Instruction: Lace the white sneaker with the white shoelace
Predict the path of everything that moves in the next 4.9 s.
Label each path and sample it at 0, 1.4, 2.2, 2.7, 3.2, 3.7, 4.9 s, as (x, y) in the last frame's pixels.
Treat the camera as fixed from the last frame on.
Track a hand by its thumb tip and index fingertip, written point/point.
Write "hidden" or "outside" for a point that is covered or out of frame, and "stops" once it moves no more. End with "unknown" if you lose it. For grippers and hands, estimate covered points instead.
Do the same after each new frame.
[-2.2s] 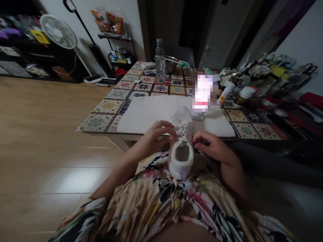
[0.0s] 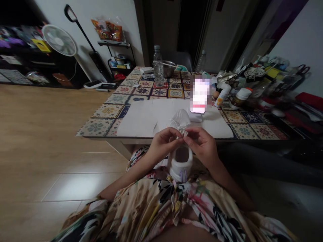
white shoelace: (183, 135) (181, 140) (184, 144) (183, 140) (183, 141) (188, 147) (181, 146)
left hand: (185, 141)/(181, 140) (176, 130)/(173, 136) (179, 151)/(183, 145) (179, 154)/(181, 149) (163, 151)/(171, 152) (175, 160)/(182, 150) (184, 150)/(184, 152)
right hand: (185, 138)/(184, 133) (183, 155)/(185, 158) (197, 152)/(194, 154) (188, 149)/(186, 149) (207, 147)/(208, 152) (206, 147)/(206, 144) (187, 151)/(182, 152)

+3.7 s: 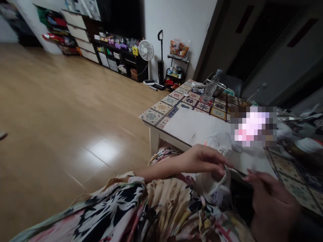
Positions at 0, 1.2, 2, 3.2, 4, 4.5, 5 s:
white shoelace: (234, 170) (226, 165) (224, 158) (228, 159) stops
left hand: (228, 176)/(232, 170) (232, 171)/(228, 173) (198, 129)/(193, 132) (226, 157)/(218, 156) (232, 169)/(223, 163) (230, 165)/(223, 161) (230, 163)/(220, 162)
right hand: (252, 181)/(251, 178) (228, 174)/(223, 172) (280, 181)/(267, 185) (239, 170)/(232, 170) (228, 165)/(227, 167) (227, 166)/(224, 162) (224, 165)/(223, 162)

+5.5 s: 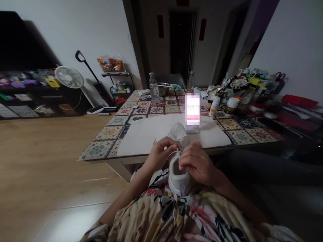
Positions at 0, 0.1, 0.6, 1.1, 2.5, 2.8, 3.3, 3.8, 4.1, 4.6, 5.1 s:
white shoelace: (179, 151) (178, 150) (179, 154) (180, 155) (182, 160) (185, 158) (180, 152) (179, 152) (179, 153) (181, 152) (180, 150)
left hand: (178, 145)/(176, 149) (177, 144)/(175, 148) (176, 158)/(174, 157) (176, 159)/(177, 159) (185, 165)/(183, 165) (185, 168)/(184, 171) (180, 157)/(178, 160) (156, 134)/(152, 140) (148, 137)/(145, 142) (168, 157)/(168, 162) (174, 152)/(172, 155)
right hand: (180, 165)/(180, 170) (180, 168)/(181, 172) (181, 157)/(182, 158) (185, 157)/(183, 157) (186, 166)/(183, 167) (196, 153)/(197, 155) (186, 163)/(181, 161) (212, 140)/(213, 147) (216, 148)/(216, 153) (191, 158)/(193, 159) (192, 152)/(193, 154)

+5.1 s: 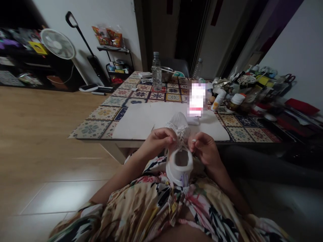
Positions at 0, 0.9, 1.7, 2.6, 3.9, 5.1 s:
left hand: (176, 141)/(172, 144) (186, 146)/(181, 145) (184, 143)/(180, 141) (174, 137)/(173, 137) (165, 144)/(158, 152) (186, 157)/(190, 156)
right hand: (195, 144)/(194, 146) (187, 138)/(187, 139) (183, 145)/(182, 143) (180, 150)/(182, 148) (194, 154)/(194, 155) (191, 151)/(191, 150)

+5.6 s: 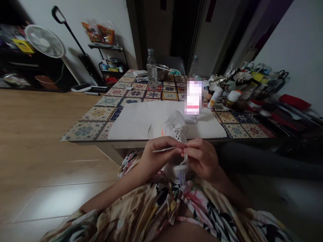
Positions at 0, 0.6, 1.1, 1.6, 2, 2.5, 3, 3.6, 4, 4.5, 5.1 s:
white shoelace: (182, 147) (179, 141) (178, 142) (178, 137) (180, 138) (180, 138) (181, 136) (180, 137) (179, 136) (179, 135) (178, 140)
left hand: (183, 152)/(183, 151) (148, 123)/(142, 126) (166, 145)/(160, 153) (173, 140)/(170, 143) (181, 146)/(179, 147) (183, 144)/(178, 145) (180, 142)/(181, 141) (179, 139)/(181, 138) (180, 140)/(180, 138) (181, 141)/(180, 140) (179, 133)/(175, 127)
right hand: (185, 157)/(180, 157) (228, 137)/(223, 144) (189, 147)/(189, 150) (196, 146)/(193, 148) (184, 141)/(180, 140) (183, 142)/(183, 143) (182, 143)/(181, 143) (182, 145)/(179, 147) (183, 145)/(178, 145) (182, 144)/(176, 144) (180, 155)/(181, 163)

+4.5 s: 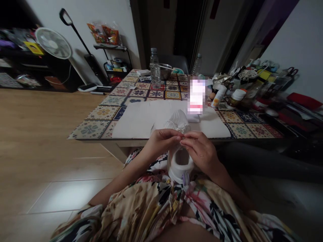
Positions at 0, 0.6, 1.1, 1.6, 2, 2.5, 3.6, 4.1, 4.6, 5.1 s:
white shoelace: (182, 134) (180, 139) (181, 143) (184, 144) (180, 144) (182, 141) (182, 145) (185, 145) (181, 140) (181, 140)
left hand: (183, 140)/(183, 139) (181, 132)/(177, 126) (181, 146)/(177, 143) (180, 148)/(179, 149) (171, 156)/(167, 160) (121, 158)/(130, 164) (185, 154)/(187, 154) (182, 143)/(177, 145) (147, 120)/(143, 124) (168, 145)/(168, 148)
right hand: (185, 144)/(178, 143) (183, 155)/(184, 162) (185, 146)/(187, 148) (189, 144)/(185, 145) (185, 151)/(184, 151) (245, 140)/(236, 147) (188, 156)/(186, 156) (195, 154)/(193, 155) (229, 129)/(223, 138) (195, 137)/(192, 147)

